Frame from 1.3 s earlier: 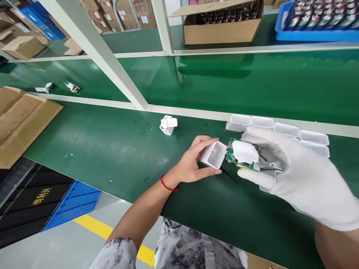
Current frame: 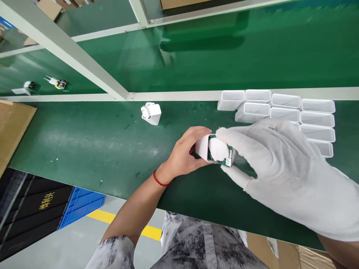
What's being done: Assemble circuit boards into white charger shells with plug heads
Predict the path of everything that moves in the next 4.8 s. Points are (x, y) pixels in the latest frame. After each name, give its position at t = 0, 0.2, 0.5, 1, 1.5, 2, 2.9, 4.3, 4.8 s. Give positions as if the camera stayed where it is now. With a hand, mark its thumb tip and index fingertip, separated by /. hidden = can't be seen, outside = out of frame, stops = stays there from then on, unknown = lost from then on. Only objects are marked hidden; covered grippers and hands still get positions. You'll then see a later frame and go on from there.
white charger shell: (203, 148) (204, 148) (205, 147) (204, 147) (204, 147) (205, 148) (198, 143) (208, 150) (205, 146)
circuit board with plug head: (220, 150) (221, 151) (221, 151) (220, 152) (220, 151) (219, 153) (199, 141) (209, 144) (206, 138)
left hand: (220, 165)/(215, 133) (221, 164)/(215, 134) (221, 167)/(215, 133) (220, 165)/(213, 133) (220, 167)/(212, 133) (221, 163)/(214, 134) (218, 158)/(193, 129) (202, 147)/(211, 129) (194, 134)/(208, 127)
right hand: (234, 155)/(212, 137) (236, 152)/(213, 142) (238, 154)/(217, 145) (240, 152)/(218, 143) (234, 152)/(215, 145) (236, 152)/(216, 145) (204, 149)/(205, 136) (198, 147)/(204, 152) (202, 145)/(192, 133)

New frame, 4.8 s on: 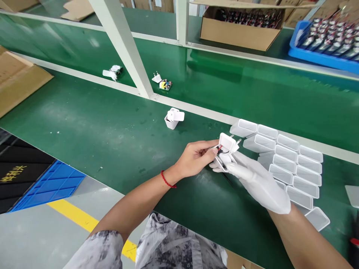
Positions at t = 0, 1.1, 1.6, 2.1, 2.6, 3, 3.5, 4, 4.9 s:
white charger shell: (223, 161) (234, 152) (244, 149) (228, 151) (196, 128) (188, 126) (184, 126) (190, 125) (189, 118)
circuit board with plug head: (225, 154) (242, 135) (244, 131) (242, 134) (198, 119) (192, 116) (187, 117) (194, 118) (190, 111)
circuit board with plug head: (114, 72) (114, 72) (114, 72) (114, 72) (114, 72) (114, 72) (114, 72) (114, 72) (175, 78)
left hand: (221, 148)/(227, 145) (217, 143)/(224, 144) (218, 143)/(220, 156) (213, 157)/(212, 163) (212, 165)/(218, 167) (208, 160)/(216, 161) (200, 150)/(206, 150) (206, 136)/(195, 122) (198, 137)/(194, 121)
right hand: (224, 159)/(212, 146) (239, 147)/(227, 139) (253, 136)/(235, 132) (231, 148)/(230, 140) (190, 127)/(191, 120) (183, 130)/(186, 118) (185, 119)/(193, 109) (196, 117)/(196, 116) (198, 100)/(196, 94)

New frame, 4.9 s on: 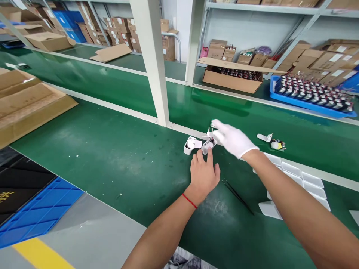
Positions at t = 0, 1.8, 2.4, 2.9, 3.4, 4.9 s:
white charger shell: hidden (280, 205) (247, 183) (249, 186) (253, 196) (246, 197)
circuit board with plug head: (214, 124) hidden hidden hidden outside hidden
left hand: (215, 163)/(211, 149) (282, 218)/(277, 203) (249, 192)/(244, 180) (260, 200)/(251, 175) (274, 225)/(256, 185) (268, 221)/(261, 185)
right hand: (214, 132)/(210, 126) (351, 184)/(314, 174) (316, 176)/(316, 183) (296, 185)/(288, 183) (286, 202)/(265, 163) unknown

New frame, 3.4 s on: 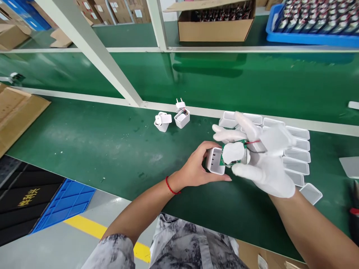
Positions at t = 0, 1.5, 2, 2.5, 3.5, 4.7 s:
white charger shell: (215, 161) (209, 163) (209, 163) (211, 164) (212, 145) (211, 150)
circuit board with plug head: (234, 154) hidden (220, 165) (217, 159) (210, 147) (212, 154)
left hand: (232, 184)/(220, 150) (228, 182)/(222, 149) (227, 181)/(223, 149) (228, 177)/(222, 152) (203, 145)/(210, 135) (209, 154)/(213, 137)

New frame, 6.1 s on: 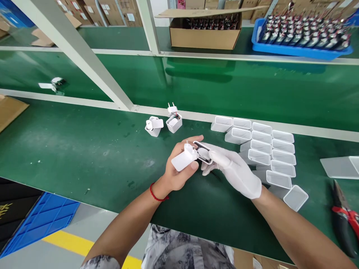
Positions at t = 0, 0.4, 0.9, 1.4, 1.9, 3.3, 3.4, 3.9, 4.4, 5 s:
white charger shell: (203, 153) (207, 159) (202, 159) (205, 162) (207, 163) (205, 162) (205, 163) (204, 161) (203, 166) (208, 154)
circuit board with plug head: (199, 153) (201, 157) (198, 157) (200, 160) (202, 161) (201, 156) (201, 157) (202, 159) (201, 163) (213, 138)
left hand: (198, 165)/(199, 149) (198, 168)/(199, 154) (193, 163)/(195, 153) (194, 166)/(198, 155) (199, 167)/(203, 157) (193, 156)/(200, 149) (194, 157)/(200, 150) (186, 157)/(194, 149) (190, 167)/(196, 154) (186, 160)/(196, 138)
right hand: (206, 150)/(192, 144) (197, 154)/(190, 156) (203, 151)/(190, 154) (198, 156)/(189, 156) (196, 154)/(197, 163) (196, 156)/(189, 157) (196, 157)/(189, 157) (233, 141)/(185, 152) (200, 153)/(185, 153) (203, 150)/(204, 139)

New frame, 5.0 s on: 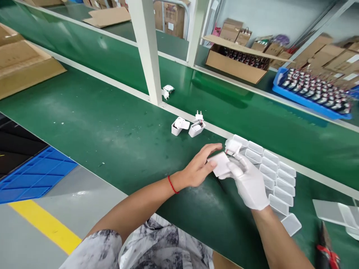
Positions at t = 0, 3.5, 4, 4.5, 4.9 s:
white charger shell: (221, 164) (331, 149) (325, 146) (317, 143) (207, 138)
circuit board with plug head: (230, 152) (342, 142) (341, 137) (348, 127) (215, 137)
left hand: (215, 162)/(223, 147) (226, 180)/(223, 179) unknown
right hand: (226, 159)/(224, 150) (310, 178)/(315, 173) (311, 145)/(318, 144) (316, 136)/(321, 127) (216, 147)/(225, 127)

